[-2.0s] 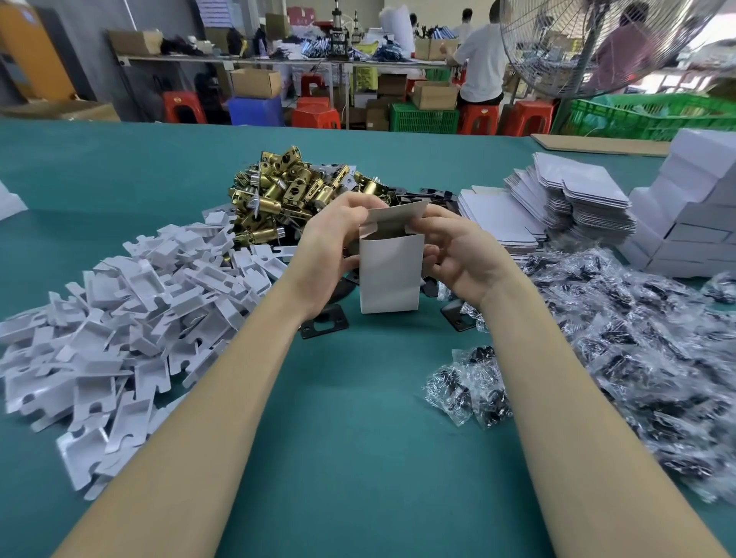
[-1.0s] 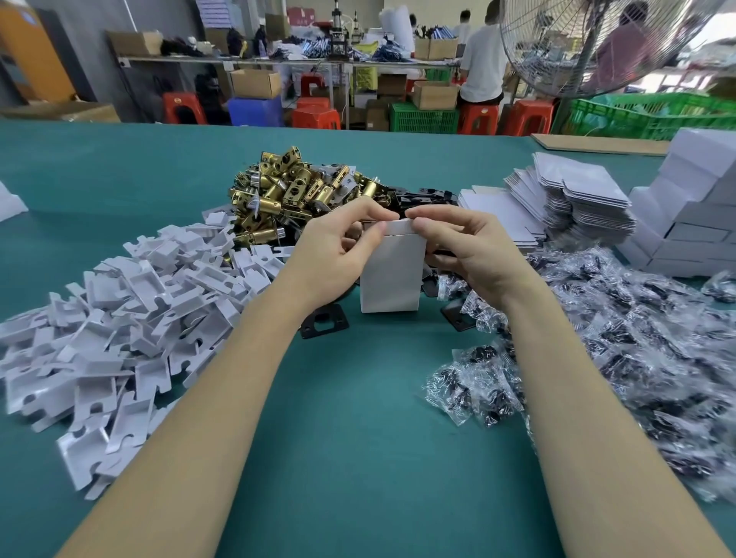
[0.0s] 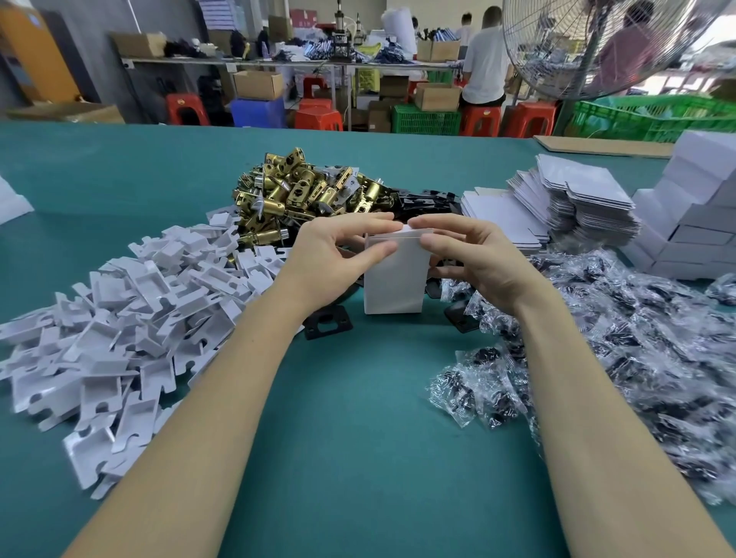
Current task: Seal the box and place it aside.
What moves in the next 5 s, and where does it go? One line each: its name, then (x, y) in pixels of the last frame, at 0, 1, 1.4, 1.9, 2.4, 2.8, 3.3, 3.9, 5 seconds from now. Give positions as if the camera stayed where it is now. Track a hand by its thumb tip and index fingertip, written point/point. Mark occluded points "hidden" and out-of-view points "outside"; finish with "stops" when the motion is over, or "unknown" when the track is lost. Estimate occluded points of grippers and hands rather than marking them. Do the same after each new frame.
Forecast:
white cardboard box: (394, 270) (401, 260) (418, 252) (399, 240) (465, 181) (544, 165) outside outside outside
left hand: (390, 245)/(398, 224) (400, 298)/(385, 261) (408, 256)/(404, 259) (386, 232)/(382, 240) (414, 262)/(420, 274) (428, 288)/(429, 289) (428, 288)/(430, 290) (435, 294)/(434, 293) (536, 308)/(536, 313)
right hand: (421, 239)/(410, 223) (427, 233)/(413, 217) (442, 215)/(436, 209) (406, 255)/(407, 262) (466, 203)/(458, 204) (515, 194)/(510, 185) (696, 193)/(698, 217) (711, 247)/(713, 263) (667, 246)/(664, 254)

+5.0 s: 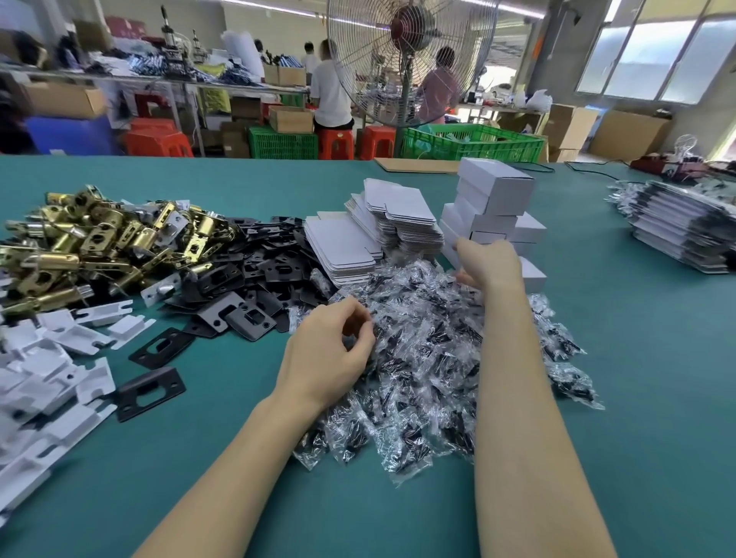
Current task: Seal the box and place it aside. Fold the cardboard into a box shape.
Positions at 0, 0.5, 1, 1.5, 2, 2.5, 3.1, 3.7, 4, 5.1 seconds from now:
white cardboard box: (520, 273) (499, 275) stops
white folding cardboard box: (339, 242) (339, 242) (339, 242) (328, 233) (242, 271) (236, 266) (225, 313) (226, 308) (234, 300) (244, 290)
left hand: (370, 323)/(370, 328) (355, 315)/(358, 323) (345, 307)/(349, 315) (329, 298)/(337, 301) (250, 282)/(260, 266) (242, 258)/(199, 242) (237, 267)/(265, 268) (255, 275)/(257, 271) (263, 282)/(258, 257) (226, 268)/(207, 229)
right hand: (461, 250)/(462, 256) (428, 253)/(447, 250) (344, 260)/(344, 238) (326, 249)/(321, 248) (275, 264)/(275, 266) (259, 249)/(245, 244) (229, 280)/(215, 248) (238, 258)/(230, 246) (241, 251)/(244, 246) (266, 251)/(257, 237)

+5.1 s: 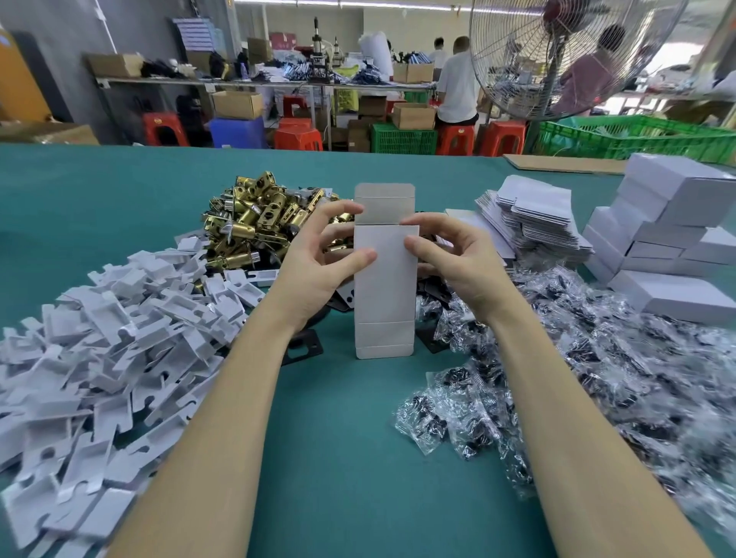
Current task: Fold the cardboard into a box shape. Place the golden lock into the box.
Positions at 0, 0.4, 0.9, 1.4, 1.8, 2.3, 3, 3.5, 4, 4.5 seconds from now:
white folding cardboard box: (385, 274) (384, 278) (381, 282) (378, 284) (380, 287) (383, 290) (385, 300) (383, 287) (368, 241) (374, 242)
left hand: (373, 252)/(363, 214) (360, 228)/(350, 204) (361, 207)/(363, 214) (362, 219)/(368, 219) (369, 232)/(375, 228) (371, 241)/(379, 224) (371, 230)/(380, 235) (362, 248)/(363, 260) (357, 295)/(363, 272) (365, 287)/(358, 268)
right hand: (409, 241)/(404, 226) (405, 242)/(402, 233) (401, 242)/(396, 231) (395, 245)/(400, 225) (397, 242)/(394, 211) (399, 236)/(393, 222) (401, 239)/(388, 236) (398, 255)/(381, 243) (386, 271)/(380, 259) (392, 274)/(388, 270)

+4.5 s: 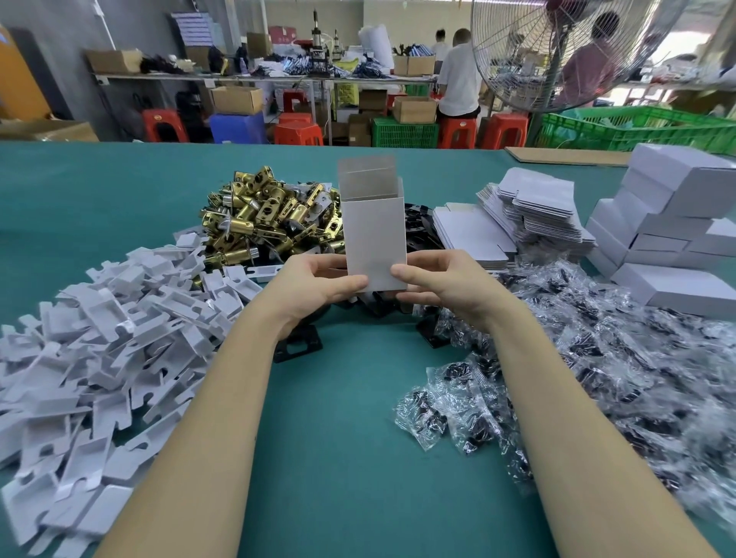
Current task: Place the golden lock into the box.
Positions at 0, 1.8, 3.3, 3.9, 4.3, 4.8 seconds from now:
white folding cardboard box: (374, 236) (363, 300) (371, 283) stops
golden lock latch: hidden (276, 200) (369, 211) (365, 241) hidden hidden
left hand: (365, 282)/(358, 262) (367, 309)/(357, 283) (371, 305)/(372, 274) (372, 308)/(373, 277) (371, 309)/(372, 278) (371, 311)/(373, 266)
right hand: (392, 268)/(388, 264) (290, 183)/(276, 186) (383, 164)/(360, 168) (368, 216)/(338, 225) (388, 237)/(351, 247) (437, 242)/(416, 242)

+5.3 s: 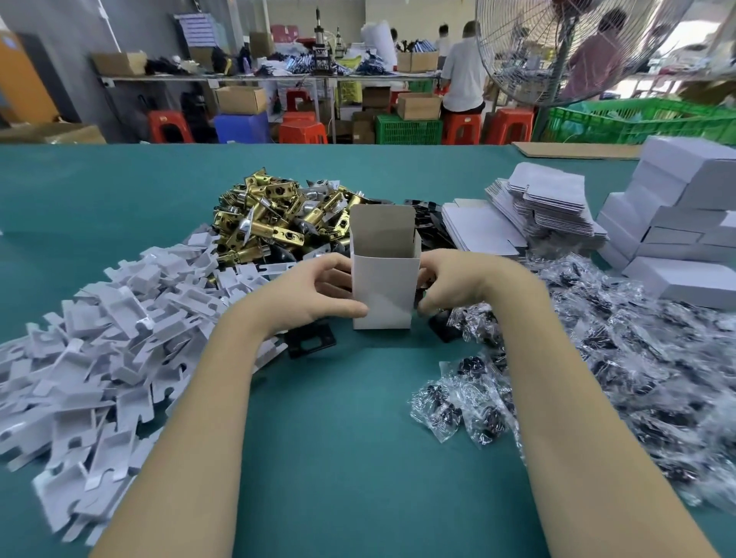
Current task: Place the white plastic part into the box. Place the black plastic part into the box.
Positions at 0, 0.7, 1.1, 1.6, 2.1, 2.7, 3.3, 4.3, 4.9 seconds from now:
white plastic part: (296, 286) (303, 288) (344, 201) (386, 228) hidden hidden hidden hidden hidden
black plastic plate: hidden hidden hidden hidden hidden (429, 275) (431, 219) hidden hidden
small clear bag of accessories: (483, 415) (483, 415) (483, 415) (483, 415) (483, 415) (483, 415) (483, 415) (483, 415) (411, 239)
left hand: (366, 314)/(366, 280) (300, 282)/(300, 280) (331, 192)/(347, 182) (380, 294)/(382, 266) (376, 287)/(381, 269) stops
right hand: (418, 313)/(397, 291) (392, 270)/(399, 240) (365, 202)/(362, 169) (396, 214)/(392, 209) (373, 200)/(378, 224) (432, 275)/(418, 263) (449, 214)/(443, 210) (459, 391)/(456, 369) (426, 229)/(425, 224)

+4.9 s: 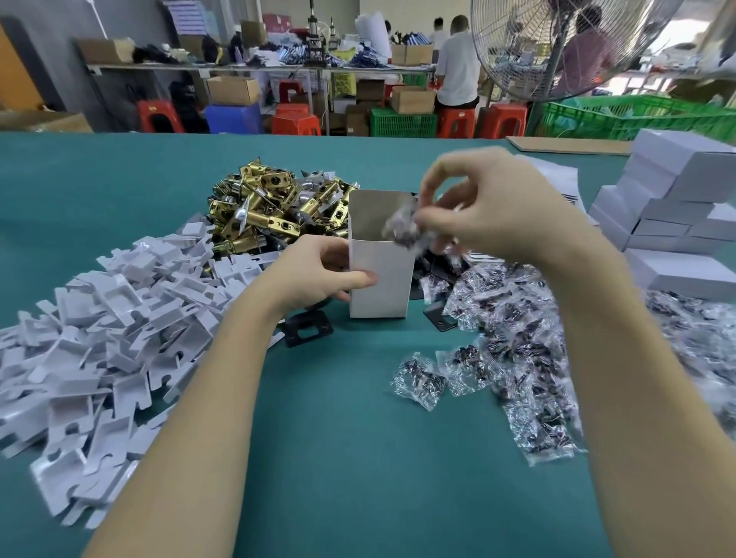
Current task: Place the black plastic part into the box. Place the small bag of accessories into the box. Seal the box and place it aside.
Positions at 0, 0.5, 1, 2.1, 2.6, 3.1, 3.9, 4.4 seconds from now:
left hand: (373, 277)/(379, 256) (375, 267)/(365, 242) (367, 244)/(359, 212) (374, 220)/(380, 224) (370, 234)/(385, 224) (370, 242)/(379, 218) (376, 256)/(380, 238) (385, 279)/(375, 251)
right hand: (424, 217)/(422, 212) (378, 215)/(361, 214) (407, 232)/(412, 221) (407, 232)/(402, 230) (404, 231)/(400, 224) (406, 230)/(395, 221) (402, 248)/(394, 236) (398, 262)/(397, 229)

